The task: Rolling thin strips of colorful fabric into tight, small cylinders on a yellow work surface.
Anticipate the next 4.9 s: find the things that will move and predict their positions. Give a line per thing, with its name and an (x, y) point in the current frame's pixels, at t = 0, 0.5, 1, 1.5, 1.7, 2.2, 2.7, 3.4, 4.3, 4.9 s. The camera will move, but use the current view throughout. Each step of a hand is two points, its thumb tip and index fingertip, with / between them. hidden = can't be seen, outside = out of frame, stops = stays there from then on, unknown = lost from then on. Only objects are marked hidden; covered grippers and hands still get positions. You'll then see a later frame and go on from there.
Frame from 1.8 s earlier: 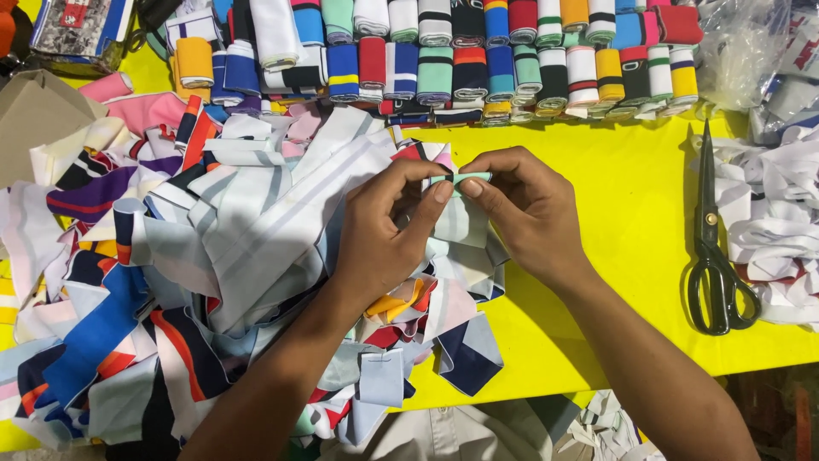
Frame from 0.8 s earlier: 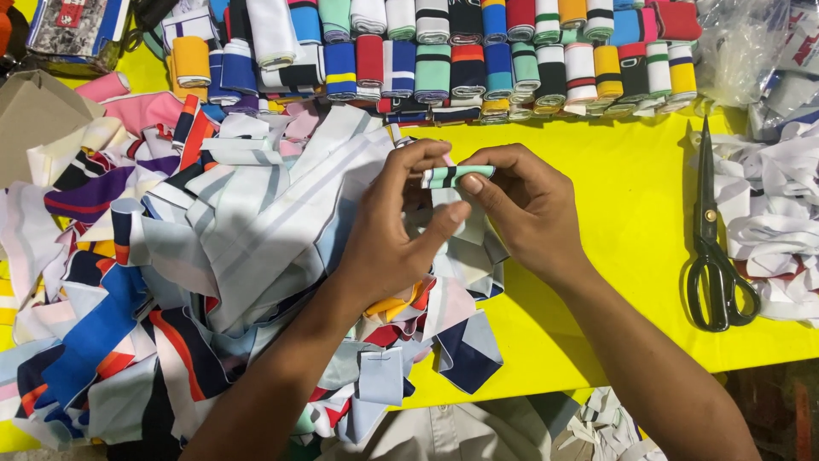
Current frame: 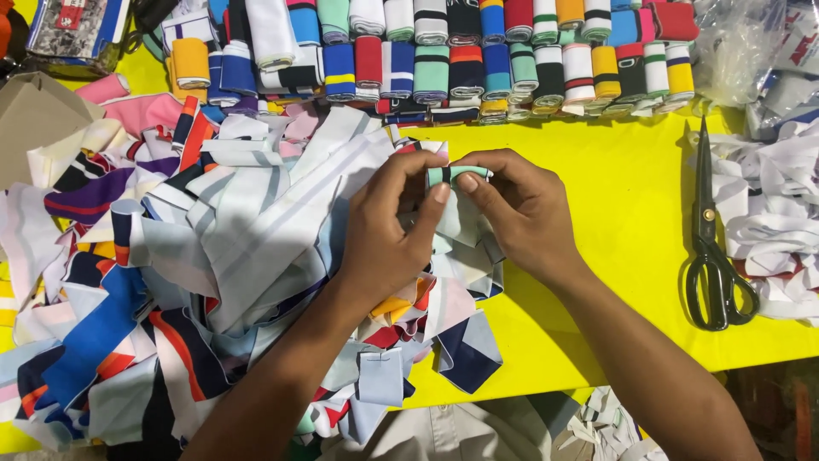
left hand: (444, 189)/(443, 155) (437, 186)/(440, 164) (408, 177)/(442, 173) (434, 185)/(436, 160) (434, 183)/(431, 151) (437, 178)/(440, 175) (429, 183)/(438, 167) (433, 191)/(440, 175) (441, 183)/(443, 172) (437, 189)/(443, 174)

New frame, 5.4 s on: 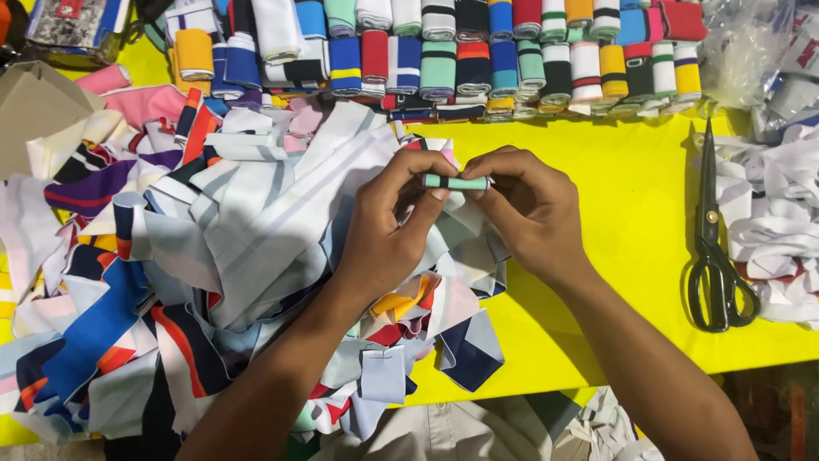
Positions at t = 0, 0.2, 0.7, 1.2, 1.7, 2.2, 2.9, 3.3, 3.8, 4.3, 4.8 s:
left hand: (438, 188)/(453, 177) (425, 189)/(451, 178) (447, 185)/(453, 176) (447, 184)/(451, 170) (442, 179)/(449, 168) (444, 184)/(447, 168) (419, 179)/(455, 174) (444, 184)/(453, 166) (462, 199)/(450, 136) (466, 197)/(447, 137) (440, 178)/(447, 169)
right hand: (478, 189)/(470, 170) (479, 191)/(468, 180) (476, 188)/(467, 160) (475, 187)/(466, 166) (471, 190)/(465, 166) (477, 187)/(471, 162) (486, 184)/(477, 167) (490, 177)/(475, 148) (470, 192)/(453, 175) (473, 176)/(462, 158) (482, 177)/(468, 156)

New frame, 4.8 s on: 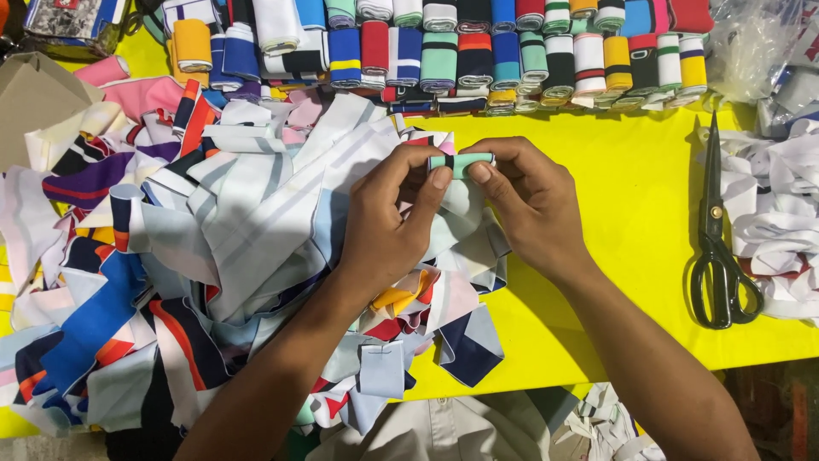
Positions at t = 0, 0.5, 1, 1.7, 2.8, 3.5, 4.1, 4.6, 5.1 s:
mint green fabric strip with black stripes: (461, 165) (462, 166) (459, 172) (457, 171) (454, 176) (453, 175) (453, 172) (453, 167) (450, 182)
left hand: (440, 172)/(448, 164) (441, 173)/(448, 160) (432, 177)/(446, 161) (449, 176)/(450, 165) (434, 181)/(444, 167) (432, 183)/(443, 165) (411, 164)/(436, 148) (442, 173)/(443, 154) (458, 196)/(453, 149)
right hand: (484, 172)/(469, 150) (480, 179)/(468, 154) (481, 180)/(473, 155) (476, 180)/(466, 156) (474, 183)/(467, 157) (479, 180)/(467, 156) (485, 181)/(466, 168) (474, 179)/(465, 151) (472, 186)/(457, 159)

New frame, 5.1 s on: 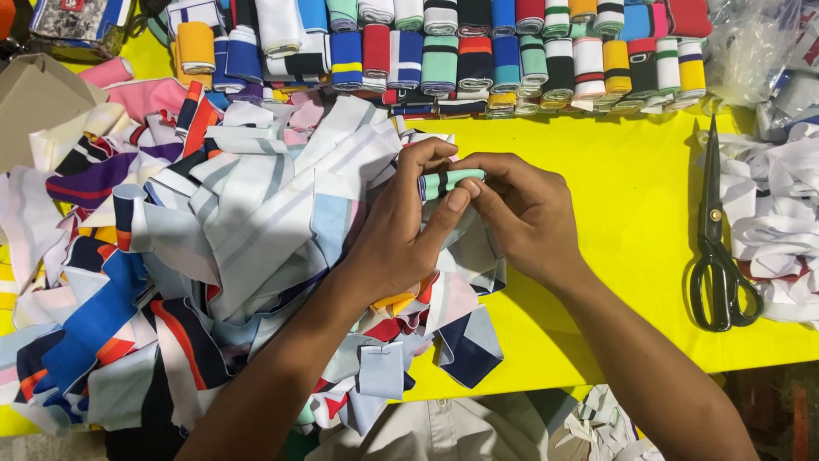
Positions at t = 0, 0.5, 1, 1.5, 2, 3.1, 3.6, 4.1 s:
mint green fabric strip with black stripes: (450, 183) (454, 166) (456, 170) (458, 176) (448, 171) (600, 75) (537, 105) (530, 108)
left hand: (457, 196)/(453, 150) (435, 173)/(437, 155) (428, 175)/(441, 157) (430, 179)/(443, 160) (442, 182)/(442, 125) (501, 312)/(498, 303) (492, 233)/(520, 178) (495, 191)/(501, 145)
right hand: (472, 187)/(457, 160) (480, 182)/(471, 152) (486, 178)/(485, 154) (486, 186)/(475, 165) (469, 184)/(460, 160) (617, 90)/(617, 77) (553, 119)/(556, 99) (547, 124)/(549, 105)

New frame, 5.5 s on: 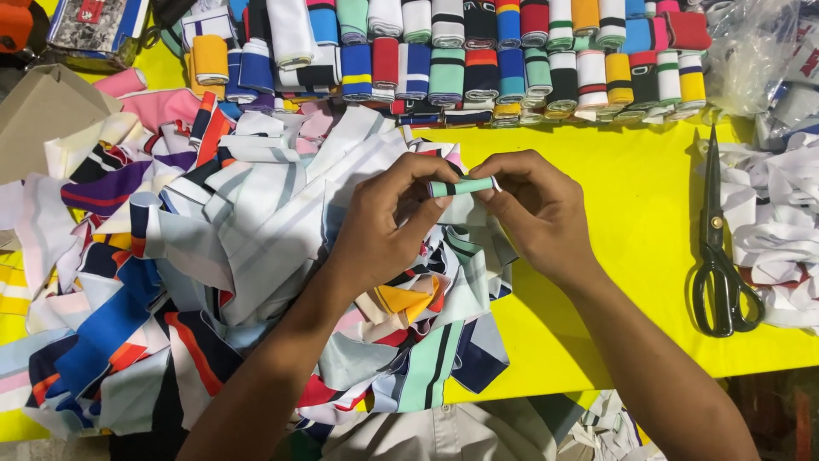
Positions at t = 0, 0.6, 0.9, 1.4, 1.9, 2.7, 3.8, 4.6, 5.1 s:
left hand: (443, 198)/(453, 178) (452, 193)/(450, 161) (452, 195)/(455, 175) stops
right hand: (486, 193)/(478, 169) (477, 194)/(475, 165) (473, 196)/(468, 168) (476, 198)/(471, 172) (478, 195)/(473, 171) (476, 192)/(471, 166) (485, 194)/(474, 172) (481, 189)/(474, 159) (478, 186)/(467, 147)

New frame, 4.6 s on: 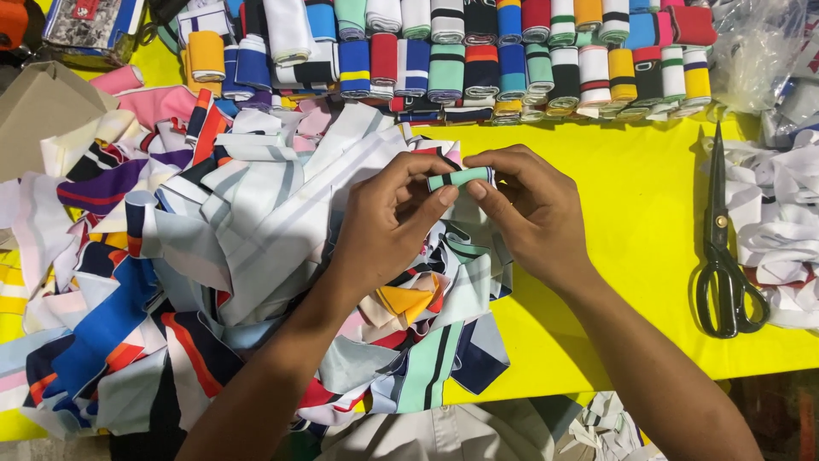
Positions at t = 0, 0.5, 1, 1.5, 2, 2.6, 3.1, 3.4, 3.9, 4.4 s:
left hand: (447, 195)/(449, 172) (446, 192)/(455, 173) (449, 196)/(454, 175) (444, 194)/(451, 173) (418, 182)/(447, 171) (446, 190)/(444, 167) (452, 196)/(451, 172) (450, 197)/(451, 175) (446, 197)/(449, 175) (435, 199)/(450, 176)
right hand: (479, 189)/(472, 158) (476, 186)/(464, 146) (478, 194)/(473, 169) (474, 199)/(466, 167) (482, 198)/(471, 172) (473, 188)/(467, 139) (474, 194)/(469, 164) (476, 197)/(470, 168) (472, 202)/(465, 169) (479, 202)/(471, 174)

